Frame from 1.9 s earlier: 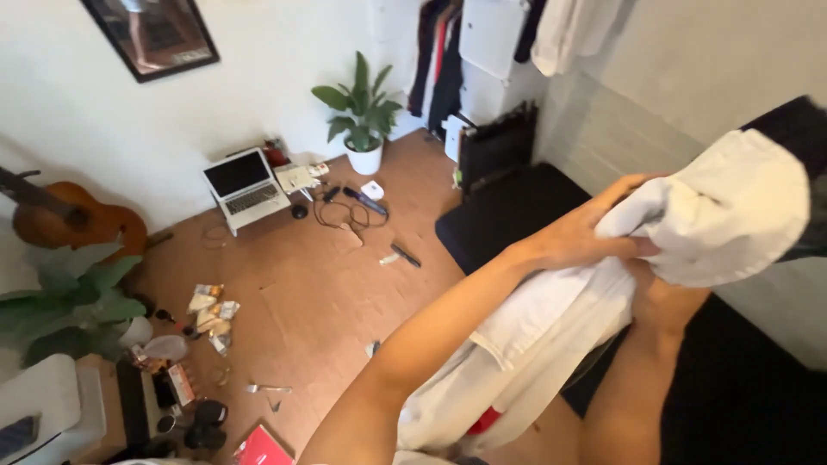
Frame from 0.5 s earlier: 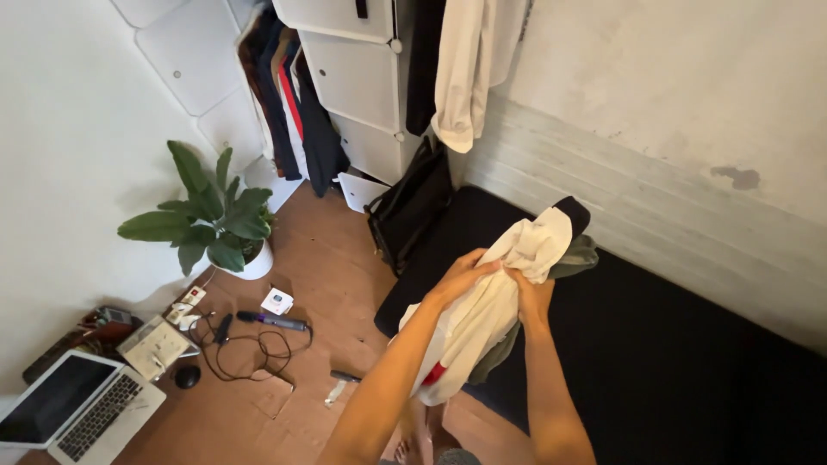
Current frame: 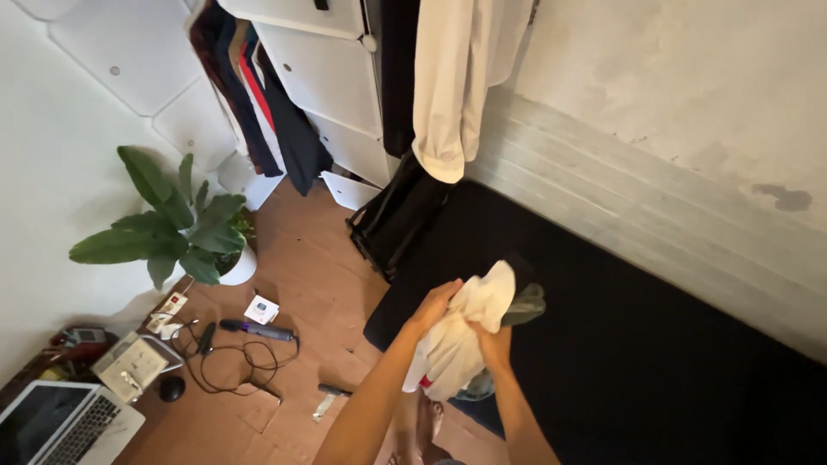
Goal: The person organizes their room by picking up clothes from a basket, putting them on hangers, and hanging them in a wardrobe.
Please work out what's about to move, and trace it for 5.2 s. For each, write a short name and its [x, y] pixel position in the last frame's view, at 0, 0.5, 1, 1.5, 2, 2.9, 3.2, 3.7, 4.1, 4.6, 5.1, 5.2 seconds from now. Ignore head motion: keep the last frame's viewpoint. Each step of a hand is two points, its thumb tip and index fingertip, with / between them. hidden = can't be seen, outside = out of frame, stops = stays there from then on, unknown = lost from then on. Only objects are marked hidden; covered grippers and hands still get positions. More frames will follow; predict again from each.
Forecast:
bundle of white and green clothes: [468, 336] [473, 330] [455, 311] [463, 290] stops
left hand: [465, 281]/[469, 283] [457, 258]/[458, 263] [458, 275]/[457, 278] [450, 277]/[451, 279] [343, 306]/[351, 302] outside outside/[173, 464] [200, 334]/[210, 329] [200, 238]/[211, 237] [209, 138]/[221, 139] [206, 63]/[222, 74] [222, 68]/[235, 76]
right hand: [461, 310]/[490, 301] [482, 266]/[500, 268] [498, 286]/[519, 287] [474, 337]/[482, 339] [448, 381]/[450, 380] [348, 385]/[354, 381] [307, 376]/[313, 366] [290, 288]/[305, 278] [262, 210]/[277, 206] [240, 123]/[256, 124] [220, 61]/[235, 58] [222, 58]/[238, 55]

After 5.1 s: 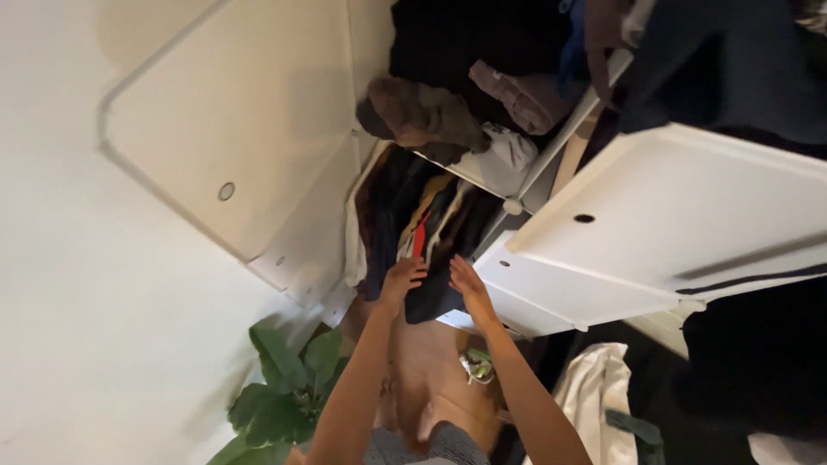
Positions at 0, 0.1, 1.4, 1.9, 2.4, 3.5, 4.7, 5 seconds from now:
blue wire hanger: hidden hidden hidden hidden hidden [493, 157] [438, 229] [431, 241]
left hand: [416, 258]/[420, 258] [419, 251]/[421, 250] [447, 190]/[451, 174] [452, 179]/[459, 167] [459, 169]/[463, 159] [425, 165]/[431, 163] [423, 182]/[427, 173] [428, 186]/[430, 179]
right hand: [453, 271]/[457, 254] [452, 263]/[457, 248] [453, 187]/[468, 173] [450, 173]/[468, 159] [459, 170]/[468, 151] [463, 143]/[468, 142] [445, 196]/[441, 195] [433, 210]/[427, 209]

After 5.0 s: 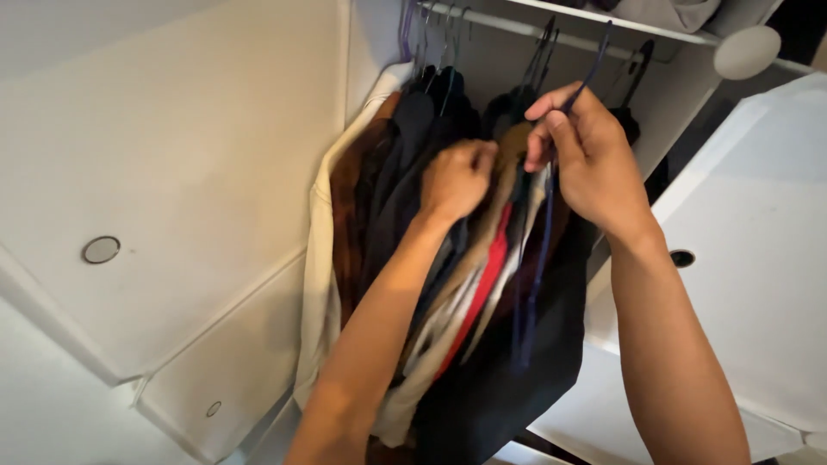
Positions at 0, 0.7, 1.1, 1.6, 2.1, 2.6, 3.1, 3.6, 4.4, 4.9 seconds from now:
blue wire hanger: [543, 213] [559, 215] [579, 197] [637, 209] [657, 227] [652, 232] [665, 270] [696, 290] outside outside
left hand: [486, 152]/[485, 146] [460, 169]/[453, 142] [478, 182]/[460, 154] [445, 175]/[436, 146] [492, 182]/[488, 153] [523, 191]/[529, 172] [499, 192]/[524, 157] [519, 185]/[527, 147] outside outside
right hand: [557, 109]/[534, 116] [589, 109]/[571, 114] [611, 100]/[588, 102] [689, 106]/[671, 110] [712, 132]/[692, 135] [708, 135]/[687, 137] [733, 183]/[702, 186] [791, 211]/[756, 209] outside outside

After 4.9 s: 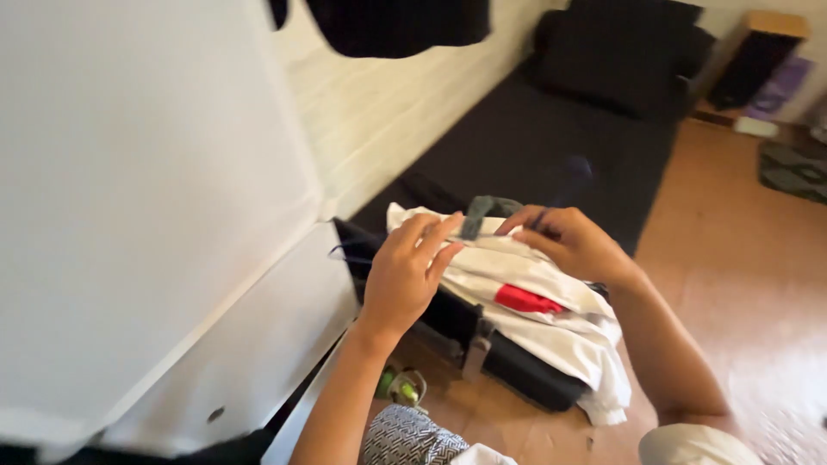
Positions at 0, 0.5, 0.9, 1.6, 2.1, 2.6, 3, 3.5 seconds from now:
blue wire hanger: [472, 252] [542, 265] [521, 259] [521, 259] hidden hidden hidden hidden
left hand: [460, 242]/[455, 229] [469, 263]/[470, 243] [429, 198]/[430, 186] unknown
right hand: [512, 240]/[498, 231] [586, 227]/[583, 231] [513, 233]/[521, 232] outside unknown

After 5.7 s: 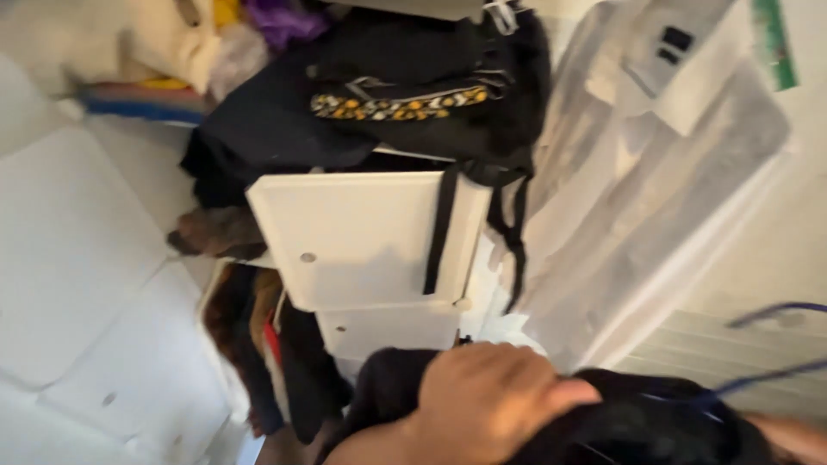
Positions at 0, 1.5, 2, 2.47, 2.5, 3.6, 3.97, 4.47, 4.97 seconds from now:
black garment on a hanger: [594, 420] [300, 407] [326, 399] [345, 394] [344, 391] [321, 326] [322, 327] [311, 316] [316, 318]
left hand: [598, 397]/[526, 399] [255, 288]/[263, 288] [300, 300]/[300, 299] [282, 301]/[283, 285] [285, 302]/[290, 285] [323, 287]/[331, 276] [333, 291]/[338, 281] [322, 293]/[336, 278] [325, 295]/[330, 279]
right hand: [780, 447]/[734, 398] [322, 425]/[325, 391] unknown

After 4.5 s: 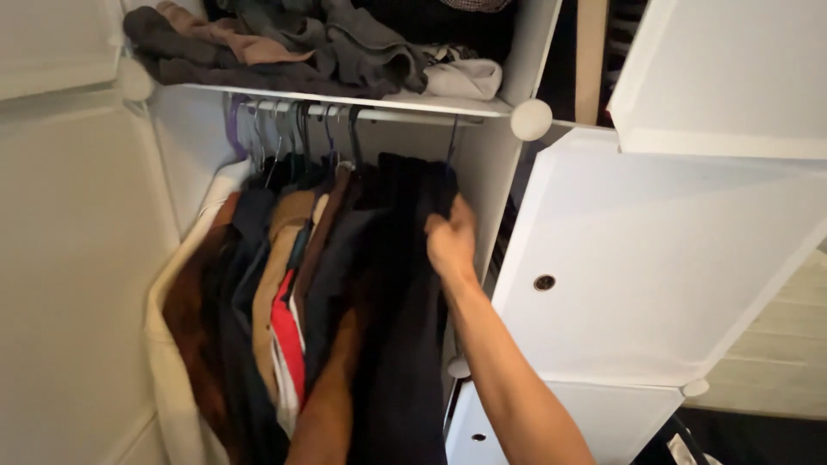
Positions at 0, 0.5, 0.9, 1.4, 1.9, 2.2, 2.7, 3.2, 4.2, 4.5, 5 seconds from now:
black garment on a hanger: [407, 316] [405, 328] [405, 333] [449, 352] stops
left hand: [381, 298]/[406, 268] [373, 311]/[380, 281] [366, 313]/[363, 287] [371, 300]/[379, 279] [430, 291]/[433, 270] [386, 283]/[394, 272] [430, 316]/[437, 328] [650, 415]/[640, 448] outside outside outside
right hand: [427, 225]/[431, 188] [414, 200]/[428, 183] [386, 217]/[407, 197] [408, 281]/[423, 246] [523, 313]/[510, 272] [519, 263]/[496, 263] [631, 291]/[599, 303] outside unknown

